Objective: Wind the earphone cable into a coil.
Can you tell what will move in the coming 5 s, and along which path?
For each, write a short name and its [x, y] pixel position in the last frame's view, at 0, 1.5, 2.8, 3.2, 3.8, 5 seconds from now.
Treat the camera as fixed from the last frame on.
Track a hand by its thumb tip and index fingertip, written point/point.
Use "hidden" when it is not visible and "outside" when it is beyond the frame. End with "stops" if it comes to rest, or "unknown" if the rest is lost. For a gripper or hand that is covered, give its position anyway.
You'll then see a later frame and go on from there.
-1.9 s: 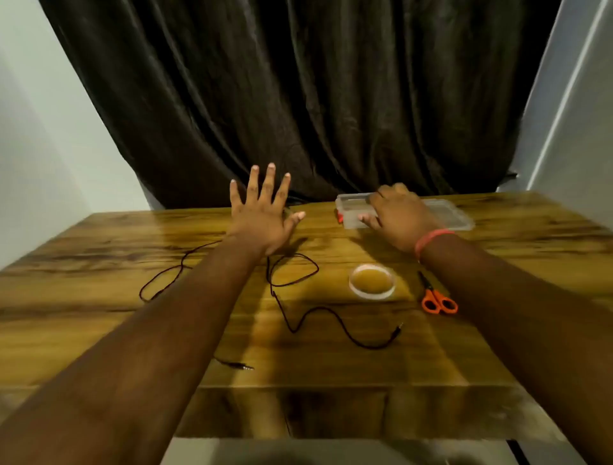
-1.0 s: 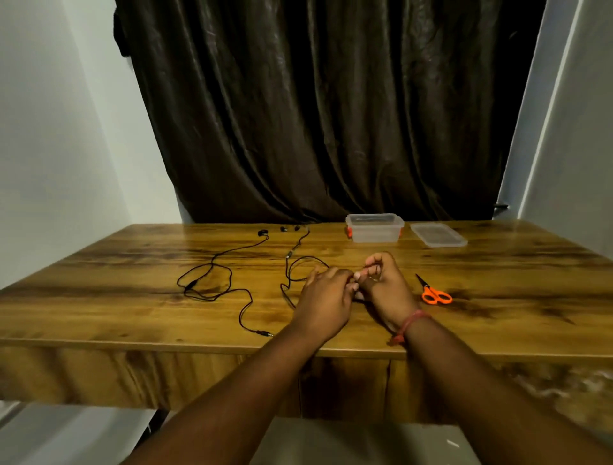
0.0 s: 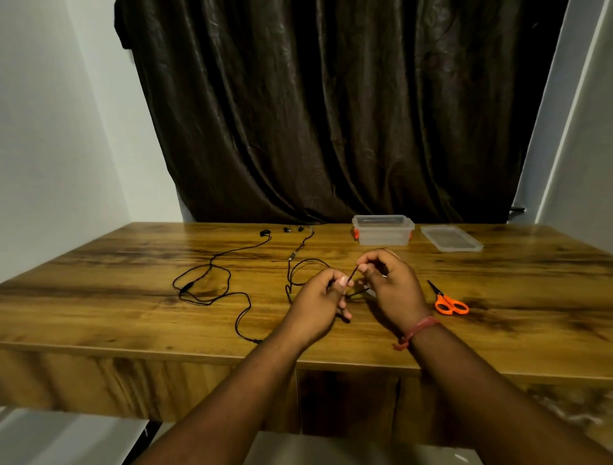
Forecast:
black earphones with silver earbuds: [311, 270] [335, 267] [347, 282] [321, 266] [336, 277] [322, 274]
left hand: [345, 280]/[353, 289] [335, 261]/[350, 260] [348, 273]/[356, 286] [314, 248]/[325, 247] [334, 265]/[345, 278] [317, 252]/[328, 259]
right hand: [363, 265]/[357, 265] [345, 268]/[336, 269] [364, 254]/[357, 257] [325, 285]/[326, 291] [344, 272]/[340, 273] [343, 274]/[331, 272]

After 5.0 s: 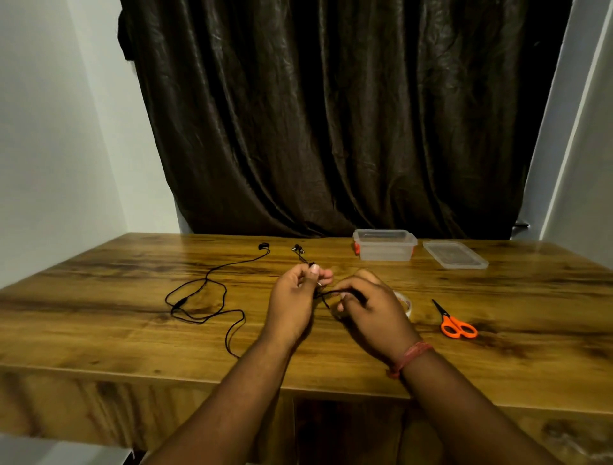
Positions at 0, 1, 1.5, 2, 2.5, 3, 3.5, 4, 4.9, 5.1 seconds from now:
black earphones with silver earbuds: [322, 291] [329, 282] [315, 276] [336, 292] [340, 288] [316, 274] [338, 299] [338, 287] [327, 280] [342, 298]
left hand: [317, 268]/[329, 276] [315, 263]/[316, 275] [307, 261]/[319, 256] [337, 283]/[348, 297] [334, 277]/[345, 283] [313, 263]/[321, 256] [334, 282]/[346, 294] [326, 271]/[338, 278] [327, 279]/[340, 280] [335, 288]/[349, 296]
right hand: [345, 292]/[332, 290] [351, 281]/[339, 284] [318, 311]/[323, 312] [344, 289]/[342, 286] [348, 286]/[337, 286] [321, 309]/[324, 312] [347, 286]/[342, 284] [345, 288]/[338, 289] [333, 297]/[327, 293] [343, 289]/[340, 285]

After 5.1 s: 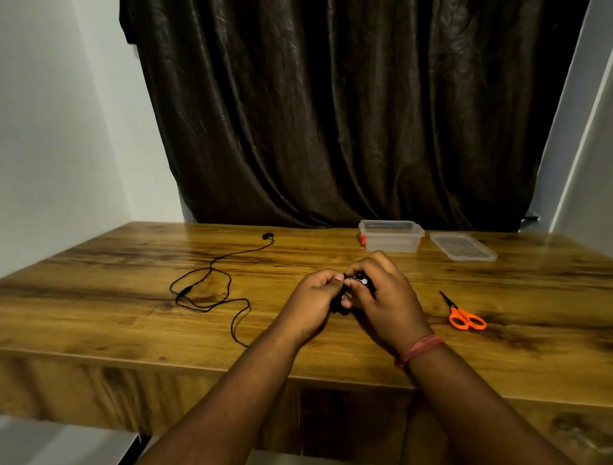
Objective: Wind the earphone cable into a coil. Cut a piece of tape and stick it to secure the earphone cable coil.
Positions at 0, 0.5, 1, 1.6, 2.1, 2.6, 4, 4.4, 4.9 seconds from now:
black earphones with silver earbuds: [349, 289] [347, 296] [347, 295] [355, 302] [353, 302] [352, 299] [333, 279] [318, 273] [336, 269]
white tape roll: [405, 295] [405, 295] [405, 295] [405, 295] [405, 295] [405, 295] [405, 295] [383, 296] [364, 292]
left hand: [342, 278]/[356, 286] [349, 284]/[357, 291] [347, 282]/[357, 288] [349, 286]/[359, 287] [351, 280]/[348, 270] [346, 278]/[347, 279] [320, 255]/[340, 267] [332, 276]/[335, 273] [351, 286]/[353, 278]
right hand: [350, 280]/[346, 275] [356, 273]/[351, 271] [353, 273]/[343, 272] [351, 281]/[349, 280] [354, 277]/[354, 277] [351, 278]/[351, 274] [409, 267]/[404, 258] [380, 303]/[376, 303] [358, 286]/[358, 287]

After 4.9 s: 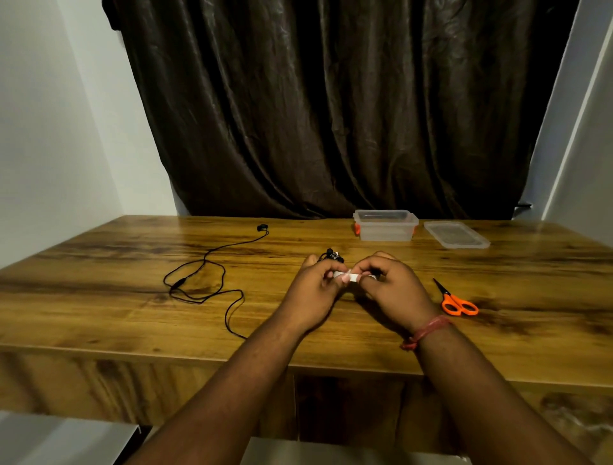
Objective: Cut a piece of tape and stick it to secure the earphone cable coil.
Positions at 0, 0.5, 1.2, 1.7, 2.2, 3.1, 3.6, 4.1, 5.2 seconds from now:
black earphones with silver earbuds: [329, 258] [324, 252] [326, 255] [327, 255] [333, 253] [319, 263] [314, 262] [311, 261] [309, 261]
white tape roll: [354, 276] [355, 265] [358, 269] [363, 270] [372, 271] [361, 271] [353, 266] [349, 265] [348, 263]
orange-handled scissors: [454, 301] [454, 301] [454, 301] [454, 301] [454, 301] [446, 295] [442, 292] [409, 307] [337, 278]
left hand: [345, 274]/[347, 266] [341, 266]/[338, 260] [342, 274]/[341, 272] [338, 271]/[339, 273] [330, 263]/[337, 264] [322, 255]/[324, 256] [316, 252]/[318, 255] stops
right hand: [352, 274]/[352, 275] [353, 271]/[351, 267] [354, 275]/[351, 274] [376, 260]/[368, 269] [389, 259]/[378, 263] [418, 275]/[423, 265] [438, 302]/[460, 297] [417, 316]/[433, 310] [338, 272]/[328, 307]

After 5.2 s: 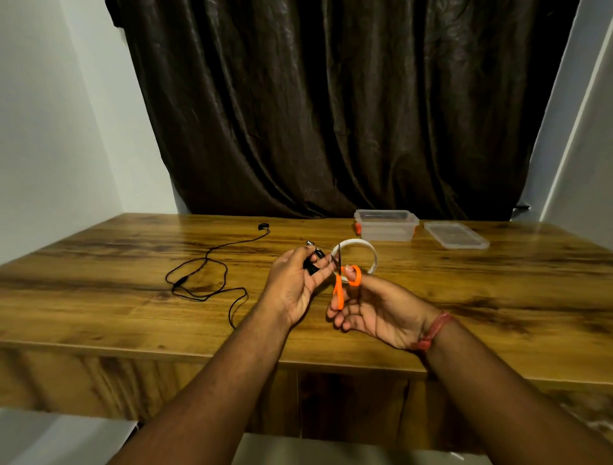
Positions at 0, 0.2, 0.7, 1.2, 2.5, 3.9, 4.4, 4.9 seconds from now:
black earphones with silver earbuds: [312, 260] [315, 261] [320, 261] [312, 261] [319, 264] [333, 272] [348, 289] [357, 286]
white tape roll: [354, 261] [357, 263] [362, 266] [351, 262] [356, 272] [387, 284] [383, 291] [383, 291]
orange-handled scissors: [343, 276] [347, 275] [347, 276] [345, 286] [443, 300] hidden [455, 302] [455, 302]
left hand: [315, 250]/[318, 251] [317, 250]/[321, 251] [323, 252]/[323, 255] [315, 251]/[316, 254] [324, 255]/[326, 256] [332, 257]/[336, 262] [359, 281]/[362, 286] [358, 280]/[362, 286]
right hand: [342, 271]/[332, 306] [345, 270]/[334, 304] [345, 270]/[335, 303] [341, 288]/[345, 311] [448, 311]/[451, 298] [389, 282]/[384, 274] [357, 289]/[359, 278] [367, 280]/[366, 282]

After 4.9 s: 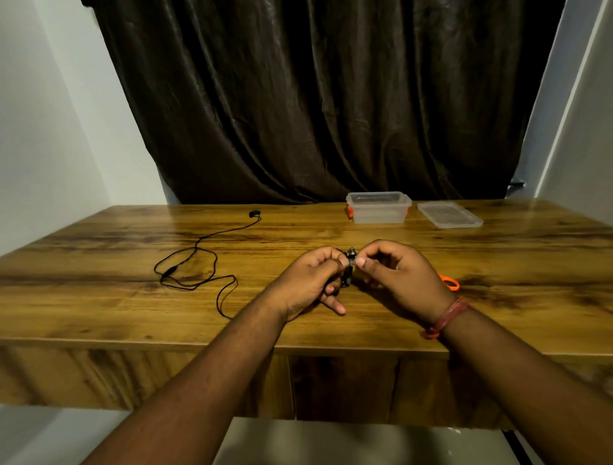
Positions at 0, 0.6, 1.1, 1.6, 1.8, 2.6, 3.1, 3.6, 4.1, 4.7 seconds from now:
left hand: [347, 262]/[351, 268] [350, 254]/[354, 273] [352, 255]/[352, 275] [345, 252]/[349, 259] [344, 252]/[346, 258] [349, 259]/[349, 262] [348, 258]/[349, 262] [346, 257]/[347, 262] [343, 253]/[343, 255] [347, 253]/[348, 254]
right hand: [357, 262]/[355, 264] [359, 252]/[356, 258] [365, 249]/[360, 252] [366, 247]/[363, 252] [368, 245]/[364, 250] [368, 250]/[366, 252] [358, 257]/[351, 260] [354, 264]/[348, 260] [348, 274]/[347, 258] [354, 265]/[352, 256]

